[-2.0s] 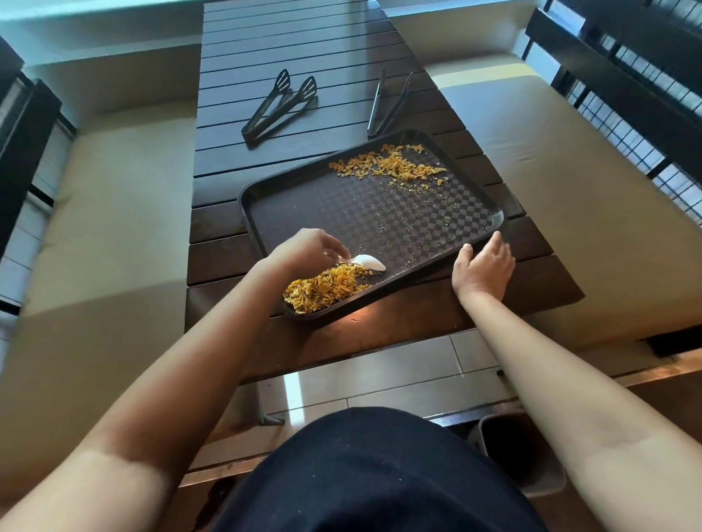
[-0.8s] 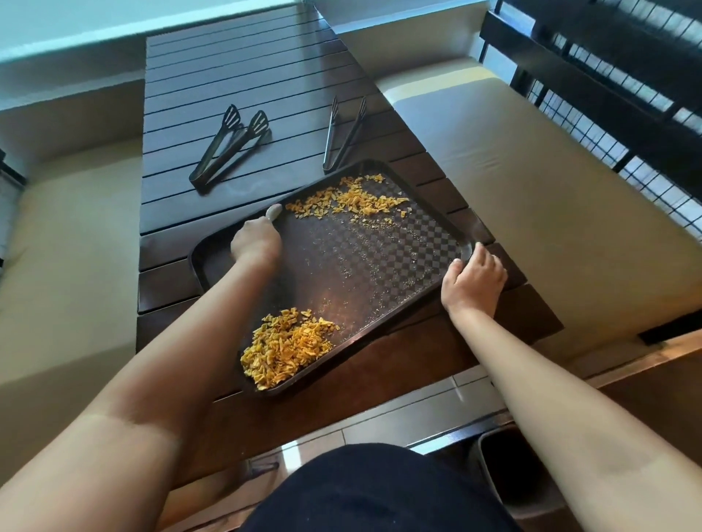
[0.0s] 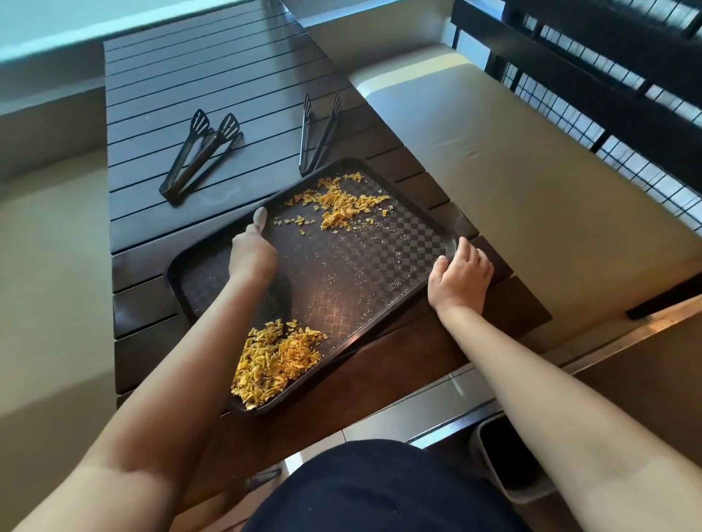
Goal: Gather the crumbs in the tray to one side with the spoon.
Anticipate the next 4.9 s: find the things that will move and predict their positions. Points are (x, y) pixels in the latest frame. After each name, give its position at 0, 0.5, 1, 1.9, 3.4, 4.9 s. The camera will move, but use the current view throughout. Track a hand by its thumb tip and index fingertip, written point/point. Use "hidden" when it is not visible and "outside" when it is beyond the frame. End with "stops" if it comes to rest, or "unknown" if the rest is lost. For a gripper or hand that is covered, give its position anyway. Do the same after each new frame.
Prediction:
white plastic spoon: (260, 218) (268, 213) (279, 203) (338, 226) (327, 226) (308, 239)
left hand: (256, 252)/(256, 226) (256, 241)/(257, 222) (264, 234)/(269, 217) (315, 236)/(325, 230) (305, 248)/(319, 239) (286, 261)/(294, 255)

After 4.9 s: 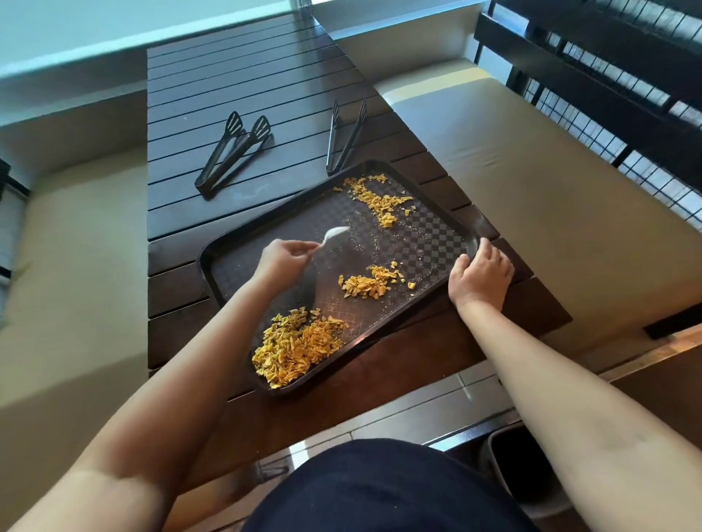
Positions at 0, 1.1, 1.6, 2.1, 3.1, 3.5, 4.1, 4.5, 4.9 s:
white plastic spoon: (335, 233) (361, 238) (385, 274) (361, 305) (371, 257) (338, 252) (353, 263) (372, 257) (355, 312)
left hand: (313, 253)/(320, 247) (331, 255)/(344, 250) (354, 272)/(364, 272) (341, 290)/(348, 288) (346, 266)/(352, 264) (313, 268)/(319, 267) (328, 279)/(334, 277) (348, 267)/(354, 266) (332, 307)/(329, 304)

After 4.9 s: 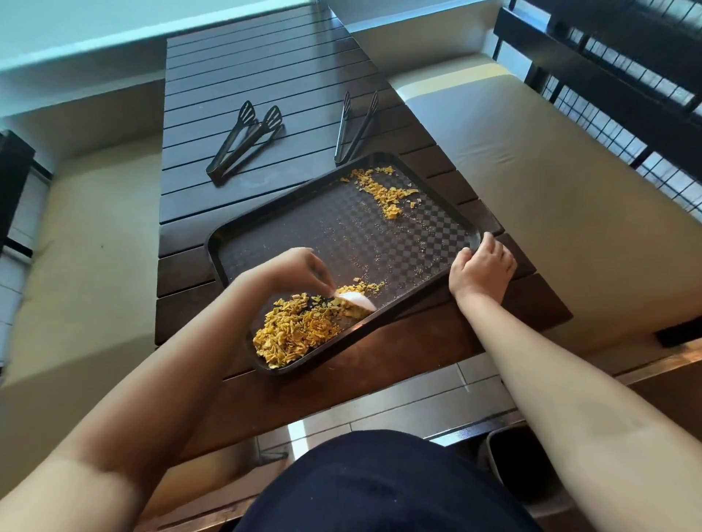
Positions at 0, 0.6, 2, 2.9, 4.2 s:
white plastic spoon: (355, 299) (362, 294) (353, 267) (356, 250) (333, 303)
left hand: (332, 294)/(330, 291) (340, 289)/(338, 286) (329, 275)/(331, 276) (331, 256)/(335, 256) (316, 292)/(316, 287)

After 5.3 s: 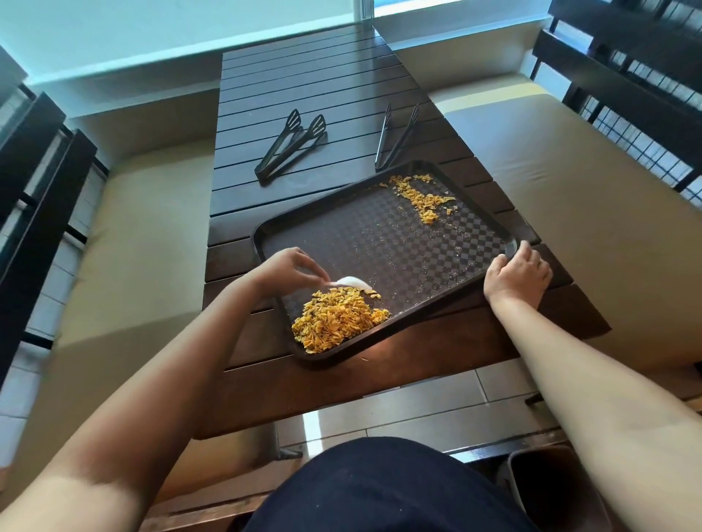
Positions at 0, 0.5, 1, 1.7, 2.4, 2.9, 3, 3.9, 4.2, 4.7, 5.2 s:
white plastic spoon: (350, 282) (360, 206) (386, 178) (430, 207) (423, 225) (446, 216) (452, 235) (425, 231) (430, 227) (407, 229) (438, 247)
left hand: (327, 283)/(331, 280) (339, 228)/(349, 212) (366, 199)/(377, 185) (398, 215)/(415, 212) (390, 238)/(410, 233) (416, 230)/(433, 228) (423, 240)/(437, 241) (398, 233)/(408, 232) (405, 236)/(415, 234) (384, 244)/(394, 240) (408, 250)/(420, 250)
right hand: (506, 256)/(527, 246) (515, 247)/(524, 237) stops

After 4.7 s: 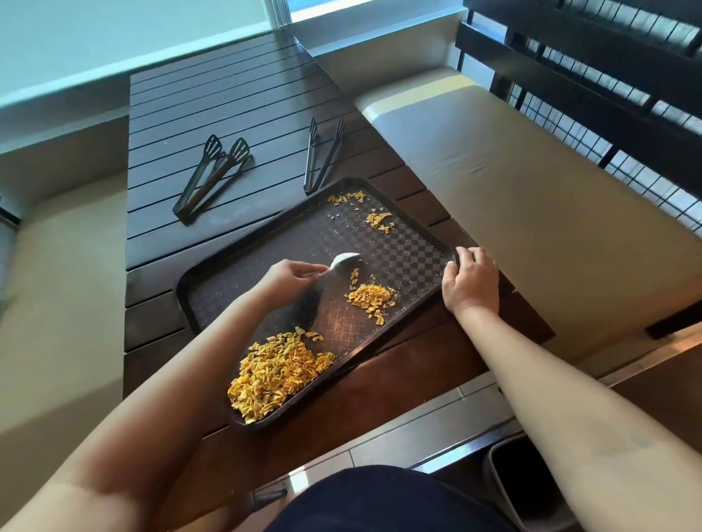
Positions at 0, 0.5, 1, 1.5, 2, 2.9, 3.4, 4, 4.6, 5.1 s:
white plastic spoon: (342, 258) (376, 274) (355, 276) (368, 304) (370, 309) (358, 281) (346, 288) (341, 282) (343, 305) (320, 342)
left hand: (319, 278)/(331, 271) (346, 282)/(359, 279) (318, 282)/(335, 279) (327, 307)/(344, 304) (334, 305)/(351, 304) (324, 292)/(340, 287) (310, 300)/(323, 295) (308, 295)/(321, 291) (304, 309)/(320, 307) (288, 330)/(301, 332)

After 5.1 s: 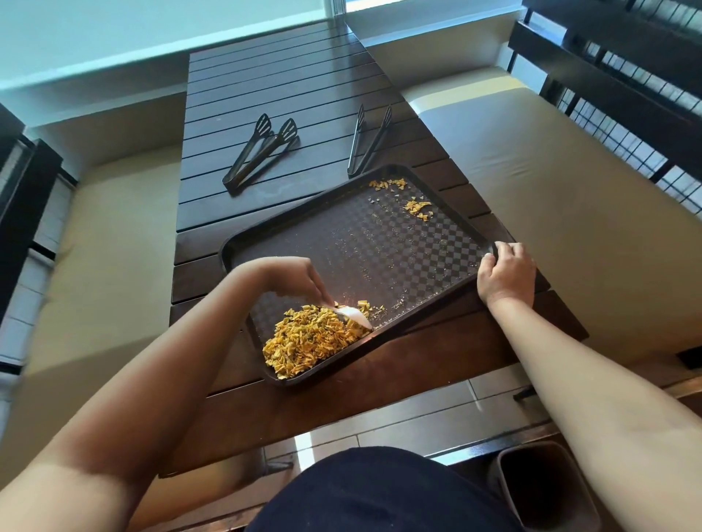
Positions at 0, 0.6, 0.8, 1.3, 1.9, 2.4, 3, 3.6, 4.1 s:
white plastic spoon: (353, 315) (362, 312) (385, 277) (367, 270) (362, 186) (382, 188) (395, 190) (372, 190) (404, 201)
left hand: (324, 300)/(336, 303) (331, 296)/(341, 301) (348, 275)/(362, 274) (328, 270)/(345, 267) (357, 203)/(361, 197) (368, 207)/(376, 197) (380, 210)/(386, 203) (359, 216)/(365, 200) (382, 226)/(393, 209)

